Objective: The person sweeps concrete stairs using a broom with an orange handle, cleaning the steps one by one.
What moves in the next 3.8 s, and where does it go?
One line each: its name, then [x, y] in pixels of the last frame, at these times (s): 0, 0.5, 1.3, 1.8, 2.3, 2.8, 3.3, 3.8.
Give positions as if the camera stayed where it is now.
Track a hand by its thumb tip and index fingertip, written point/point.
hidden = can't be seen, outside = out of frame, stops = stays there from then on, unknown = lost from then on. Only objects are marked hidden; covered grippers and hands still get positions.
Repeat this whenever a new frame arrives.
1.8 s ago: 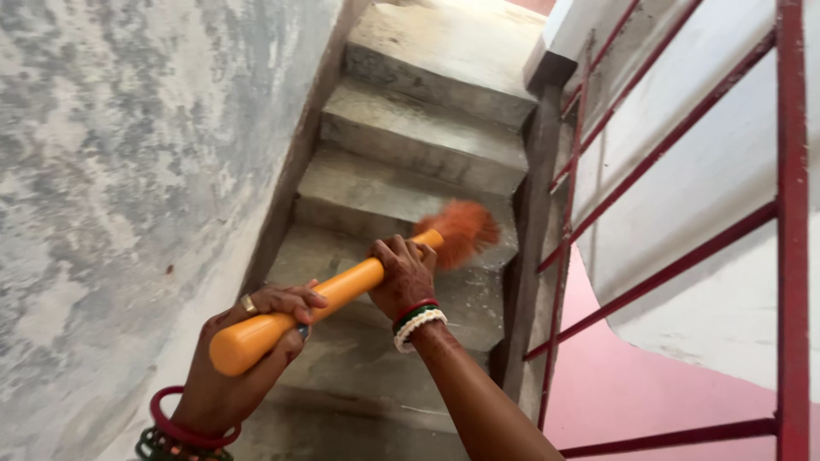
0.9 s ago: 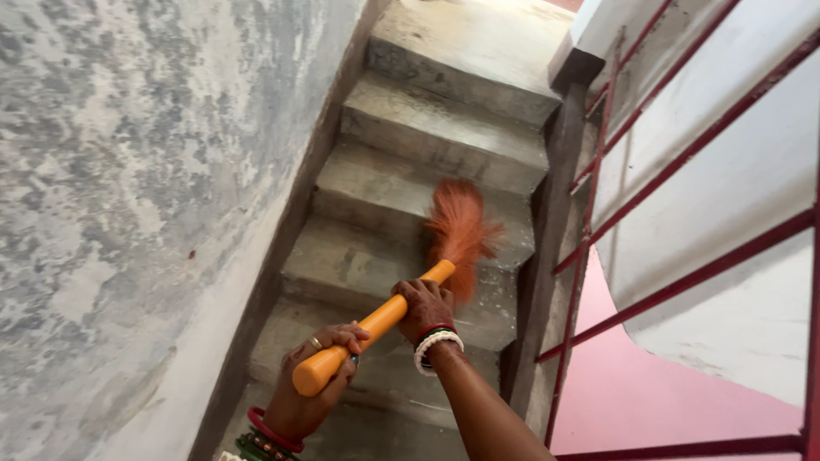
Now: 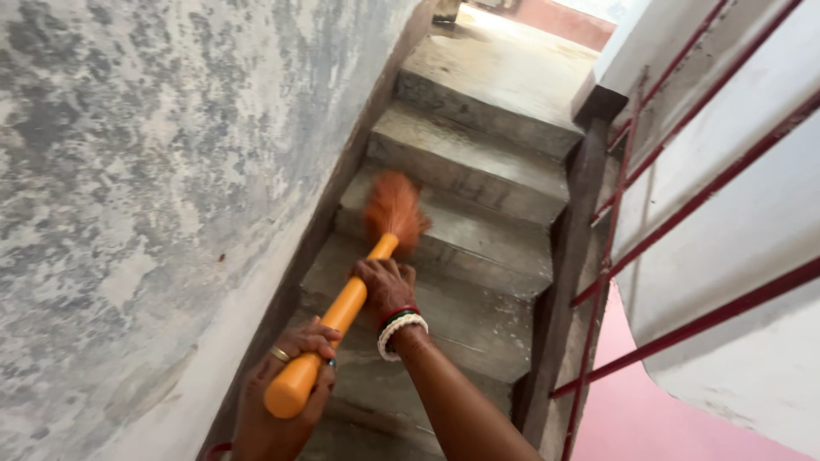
orange-handled broom: [356, 289] [394, 313] [434, 316] [376, 319] [435, 329] [423, 334] [437, 350] [471, 308]
left hand: [328, 368]/[327, 355] [353, 381]/[351, 371] [403, 390]/[406, 377] [383, 407]/[384, 385] [412, 405]/[414, 390] [391, 428]/[392, 416] outside/[438, 449] [428, 344]/[429, 332]
right hand: [357, 287]/[352, 276] [389, 323]/[387, 307] [428, 289]/[437, 281] [369, 292]/[374, 274] [427, 312]/[436, 301] [421, 298]/[432, 282] [418, 324]/[423, 309] [473, 282]/[477, 272]

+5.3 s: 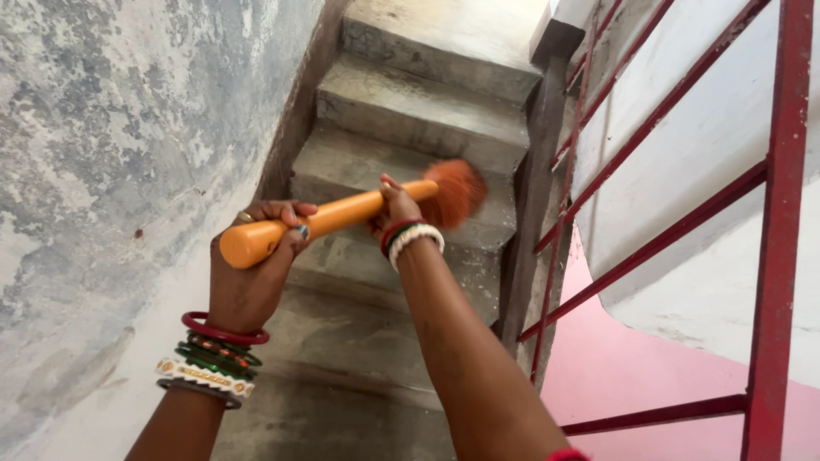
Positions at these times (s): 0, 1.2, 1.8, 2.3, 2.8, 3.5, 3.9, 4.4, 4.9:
orange-handled broom: [369, 205] [335, 153] [388, 237] [335, 180] [372, 242] [342, 195] [356, 236] [400, 224] [359, 214]
left hand: [301, 236]/[298, 226] [191, 118]/[197, 106] [313, 233]/[311, 224] [196, 168]/[195, 154] [297, 256]/[297, 249] [228, 216]/[226, 207] [295, 255]/[291, 250] [317, 207]/[319, 202] [283, 248]/[279, 236]
right hand: [385, 185]/[383, 174] [357, 139]/[351, 147] [405, 222]/[406, 217] [362, 160]/[362, 168] [391, 227]/[388, 223] [363, 206]/[365, 184] [369, 241]/[367, 223] [413, 244]/[415, 218] [372, 217]/[367, 200]

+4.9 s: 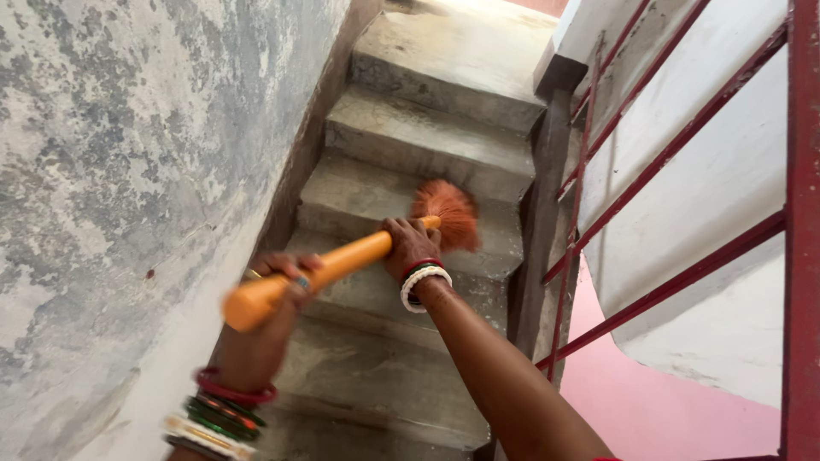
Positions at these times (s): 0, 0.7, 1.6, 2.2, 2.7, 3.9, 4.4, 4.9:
orange-handled broom: [374, 247] [418, 285] [407, 297] [415, 292] [410, 305] [376, 314] [440, 316] [404, 324]
left hand: [302, 287]/[299, 276] [360, 314]/[359, 306] [336, 358]/[344, 326] [379, 315]/[398, 315] [423, 349]/[425, 348] [386, 356]/[391, 358] [440, 359]/[439, 362] [365, 360]/[385, 359]
right hand: [385, 247]/[379, 230] [424, 287]/[424, 274] [411, 296]/[409, 281] [424, 277]/[418, 266] [403, 273]/[415, 254] [377, 280]/[382, 265] [439, 299]/[443, 288] [407, 296]/[417, 283]

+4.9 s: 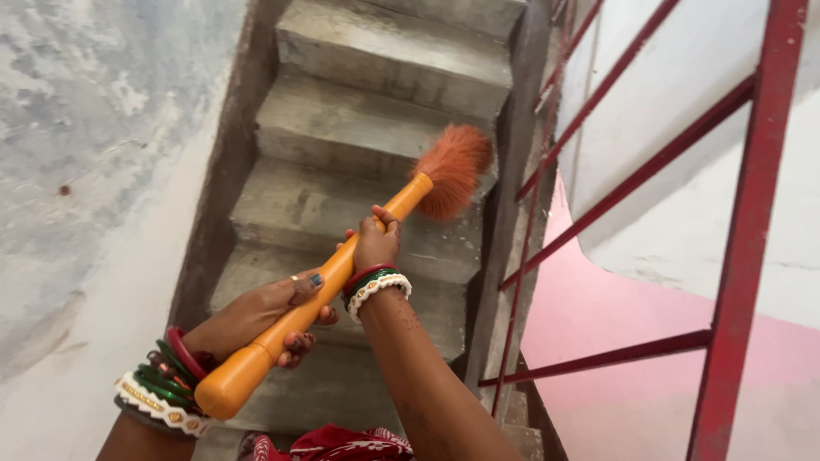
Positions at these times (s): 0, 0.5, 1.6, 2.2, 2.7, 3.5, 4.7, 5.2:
orange-handled broom: [359, 247] [361, 256] [317, 250] [400, 263] [368, 257] [402, 250] [399, 257] [444, 260]
left hand: [308, 278]/[336, 279] [356, 286]/[366, 277] [283, 285]/[313, 275] [384, 296]/[398, 297] [341, 302]/[361, 281] [407, 303]/[409, 303] [413, 317]/[409, 324] [428, 316]/[428, 316]
right hand: [367, 222]/[377, 209] [362, 235]/[365, 221] [323, 219]/[330, 207] [402, 242]/[408, 232] [375, 221]/[383, 209] [398, 256]/[405, 241] [392, 261]/[394, 247] [437, 255]/[442, 241]

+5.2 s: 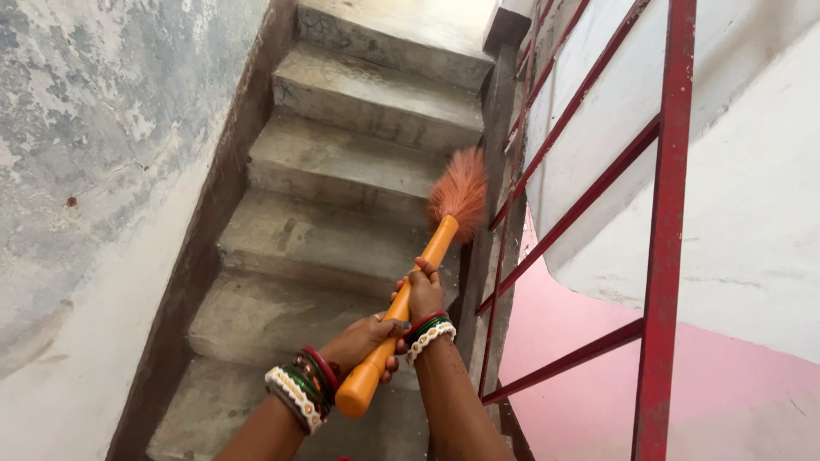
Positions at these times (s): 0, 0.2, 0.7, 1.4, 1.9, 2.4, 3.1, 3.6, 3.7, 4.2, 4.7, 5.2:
orange-handled broom: [419, 274] [408, 282] [357, 276] [408, 283] [357, 276] [409, 256] [358, 277] [415, 263] [426, 268] [370, 280] [391, 263] [392, 272]
left hand: [404, 324]/[403, 325] [393, 327]/[396, 330] [374, 323]/[372, 323] [401, 326]/[401, 334] [374, 324]/[374, 325] [396, 307]/[396, 301] [369, 338]/[368, 325] [412, 328]/[412, 319] [418, 328]/[419, 325] [370, 337]/[372, 325] [396, 321]/[389, 304] [385, 327]/[385, 322]
right hand: [413, 272]/[417, 258] [401, 280]/[405, 268] [349, 265]/[348, 254] [400, 275]/[407, 262] [347, 267]/[345, 253] [409, 253]/[426, 245] [342, 289]/[353, 279] [397, 273]/[410, 259] [407, 281]/[417, 274] [356, 289]/[367, 283] [377, 270]/[384, 260] [374, 282]/[383, 279]

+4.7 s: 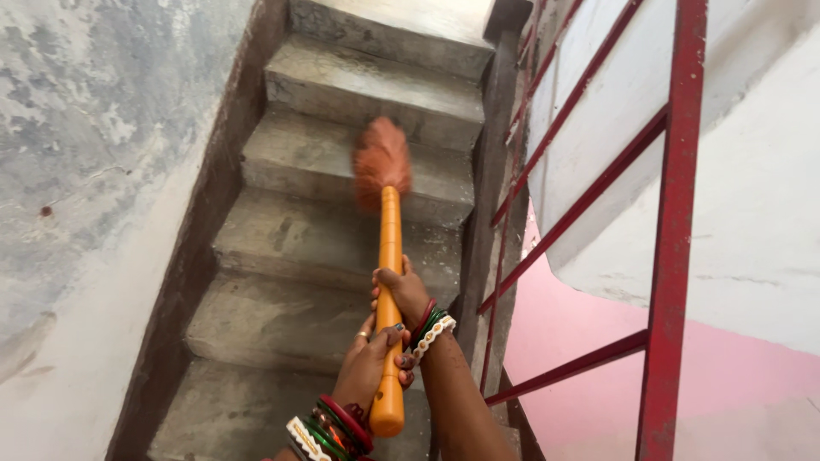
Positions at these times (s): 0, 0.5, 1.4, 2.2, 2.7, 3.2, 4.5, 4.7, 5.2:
orange-handled broom: [389, 266] [392, 274] [423, 265] [351, 258] [396, 252] [379, 273] [376, 218] [411, 203] [397, 211]
left hand: [394, 328]/[387, 309] [383, 332]/[384, 326] [413, 309]/[409, 322] [347, 312]/[341, 323] [380, 289]/[373, 301] [394, 320]/[394, 337] [415, 241]/[414, 253] [440, 229]/[439, 239] [402, 230]/[405, 243]
right hand: [376, 273]/[383, 263] [374, 285]/[383, 281] [404, 268]/[416, 261] [335, 262]/[355, 232] [386, 254]/[401, 234] [363, 278]/[364, 252] [352, 213]/[337, 200] [383, 199]/[367, 191] [362, 209]/[354, 215]

